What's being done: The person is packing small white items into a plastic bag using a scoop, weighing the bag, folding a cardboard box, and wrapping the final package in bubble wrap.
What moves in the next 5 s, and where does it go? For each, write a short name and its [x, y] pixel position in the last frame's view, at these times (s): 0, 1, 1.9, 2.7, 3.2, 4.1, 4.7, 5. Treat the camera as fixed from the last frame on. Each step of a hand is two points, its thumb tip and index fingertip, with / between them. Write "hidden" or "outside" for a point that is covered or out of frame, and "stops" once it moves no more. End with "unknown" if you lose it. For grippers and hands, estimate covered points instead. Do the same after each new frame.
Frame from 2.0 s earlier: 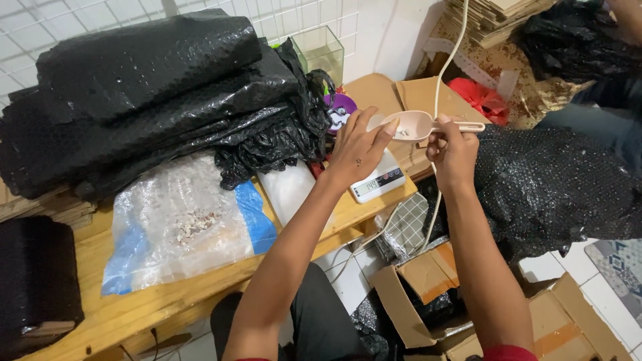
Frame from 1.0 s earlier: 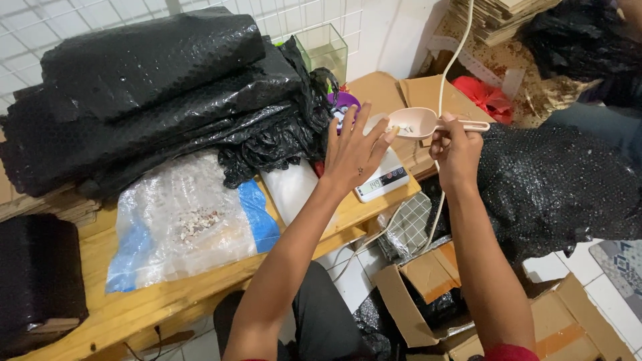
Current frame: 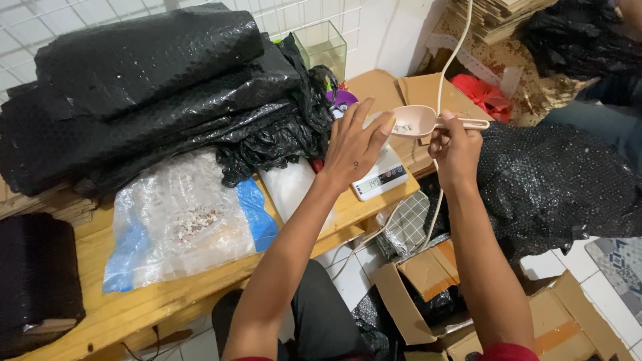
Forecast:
pale pink plastic scoop: [419, 120] [421, 120] [414, 124] [374, 162] [284, 205] [177, 197] [175, 192] [175, 192]
left hand: [387, 127]/[390, 116] [384, 121]/[387, 115] [384, 130]/[393, 125] [324, 187]/[323, 169] [180, 233]/[179, 232] [171, 248]/[150, 221] [184, 252]/[171, 231] [196, 256]/[169, 229]
right hand: [443, 115]/[441, 119] [447, 114]/[443, 116] [441, 120]/[436, 125] [399, 155]/[398, 159] [303, 189]/[302, 191] [197, 220]/[175, 210] [210, 236]/[195, 215] [164, 242]/[164, 230]

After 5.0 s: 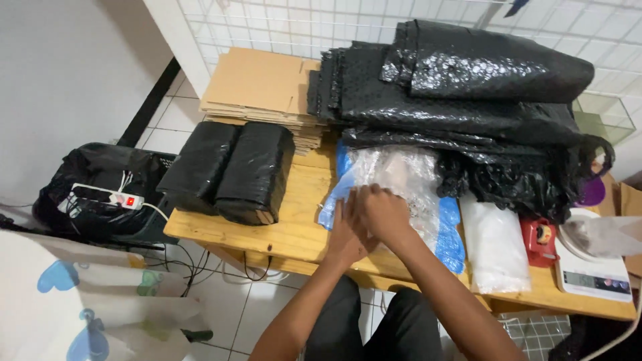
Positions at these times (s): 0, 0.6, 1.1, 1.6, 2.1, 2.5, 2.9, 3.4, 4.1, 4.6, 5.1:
small brown cardboard box: [262, 82] [262, 83] [260, 87] [248, 61] [403, 162] [476, 237] [455, 240] [437, 234] [434, 231] [437, 232] [440, 235]
left hand: [384, 237]/[379, 203] [387, 229]/[368, 202] [374, 228]/[369, 204] [378, 232]/[368, 205] [370, 233]/[367, 206] [380, 227]/[377, 208] [381, 228]/[380, 206] [389, 237]/[389, 217] [395, 236]/[398, 222] [456, 235]/[441, 198] [471, 237]/[447, 200]
right hand: [364, 210]/[366, 200] [295, 140]/[283, 112] [299, 132]/[293, 119] [295, 117]/[283, 98] [470, 232]/[475, 215] [547, 305]/[544, 286] [478, 313]/[476, 280] [450, 308]/[447, 271] [448, 304]/[442, 264] [461, 303]/[455, 257] [462, 282]/[459, 252]

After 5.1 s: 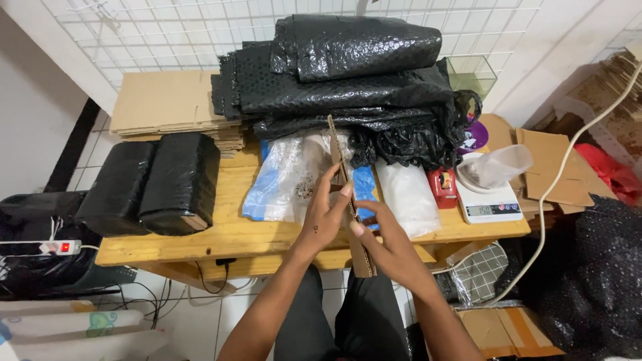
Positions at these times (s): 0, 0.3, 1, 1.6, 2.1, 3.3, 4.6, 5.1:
left hand: [352, 184]/[339, 162] [348, 182]/[334, 158] [292, 160]/[299, 139] [305, 167]/[313, 148] [315, 172]/[317, 126] [359, 164]/[356, 149] [351, 134]/[357, 133] [351, 133]/[357, 128]
right hand: [351, 223]/[351, 201] [360, 205]/[363, 190] [399, 210]/[383, 193] [383, 224]/[379, 208] [387, 228]/[379, 195] [396, 237]/[382, 195] [393, 228]/[371, 187] [381, 232]/[363, 208]

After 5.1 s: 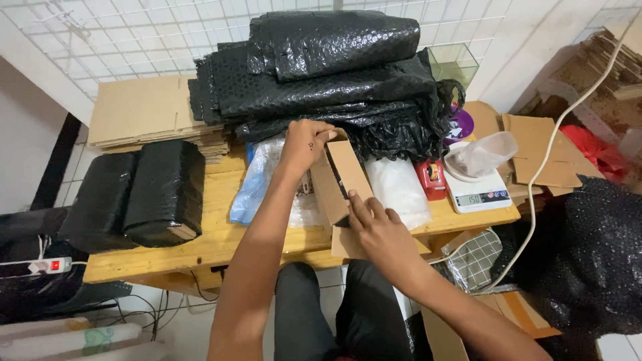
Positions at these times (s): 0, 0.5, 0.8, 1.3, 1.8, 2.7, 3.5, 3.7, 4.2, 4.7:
left hand: [333, 132]/[339, 126] [338, 154]/[338, 144] [339, 155]/[341, 142] [341, 156]/[336, 135] [327, 155]/[335, 137] [362, 291]/[353, 233] [344, 234]/[343, 241] [340, 229]/[339, 240] [333, 217]/[340, 210] [354, 240]/[348, 216]
right hand: [369, 230]/[350, 207] [348, 230]/[343, 203] [349, 236]/[350, 201] [351, 225]/[361, 193] [345, 228]/[362, 200] [351, 224]/[365, 199] [382, 212]/[373, 192] [384, 214]/[373, 194] [352, 223]/[357, 201] [359, 220]/[348, 211]

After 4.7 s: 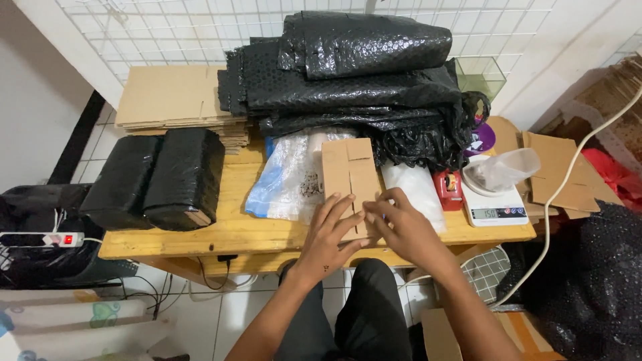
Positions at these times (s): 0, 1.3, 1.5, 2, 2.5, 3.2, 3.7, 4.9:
left hand: [370, 239]/[366, 214] [368, 235]/[365, 213] [369, 236]/[366, 210] [347, 256]/[325, 216] [348, 246]/[327, 197] [346, 230]/[326, 192] [308, 209]/[299, 184] [321, 208]/[326, 208]
right hand: [377, 219]/[366, 209] [345, 144]/[345, 138] [356, 139]/[356, 131] [383, 171]/[383, 176] [400, 179]/[382, 174] [368, 210]/[376, 190] [388, 191]/[382, 186] [375, 203]/[372, 173]

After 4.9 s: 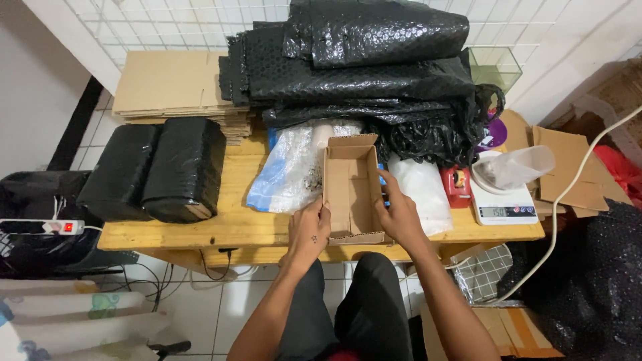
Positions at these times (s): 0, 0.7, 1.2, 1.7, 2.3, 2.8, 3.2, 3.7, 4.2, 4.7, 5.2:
thin black plastic bag: hidden hidden hidden hidden [440, 134] [485, 121] [542, 128] [520, 232] [447, 244] [412, 251] [403, 221]
left hand: [324, 205]/[329, 205] [368, 253]/[350, 224] [361, 249]/[344, 244] [363, 259]/[351, 228] [426, 190]/[433, 159] [432, 153]/[434, 114] [430, 154]/[444, 123] [474, 177]/[469, 166] [383, 214]/[379, 215] [348, 233]/[336, 254] [347, 203]/[344, 228]
right hand: [381, 201]/[378, 170] [354, 179]/[361, 142] [375, 161]/[366, 152] [363, 168]/[368, 145] [458, 139]/[459, 128] [521, 100]/[514, 90] [628, 98]/[611, 86] [593, 169]/[600, 166] [528, 157]/[543, 154] [495, 160]/[494, 149] [479, 156]/[479, 145]

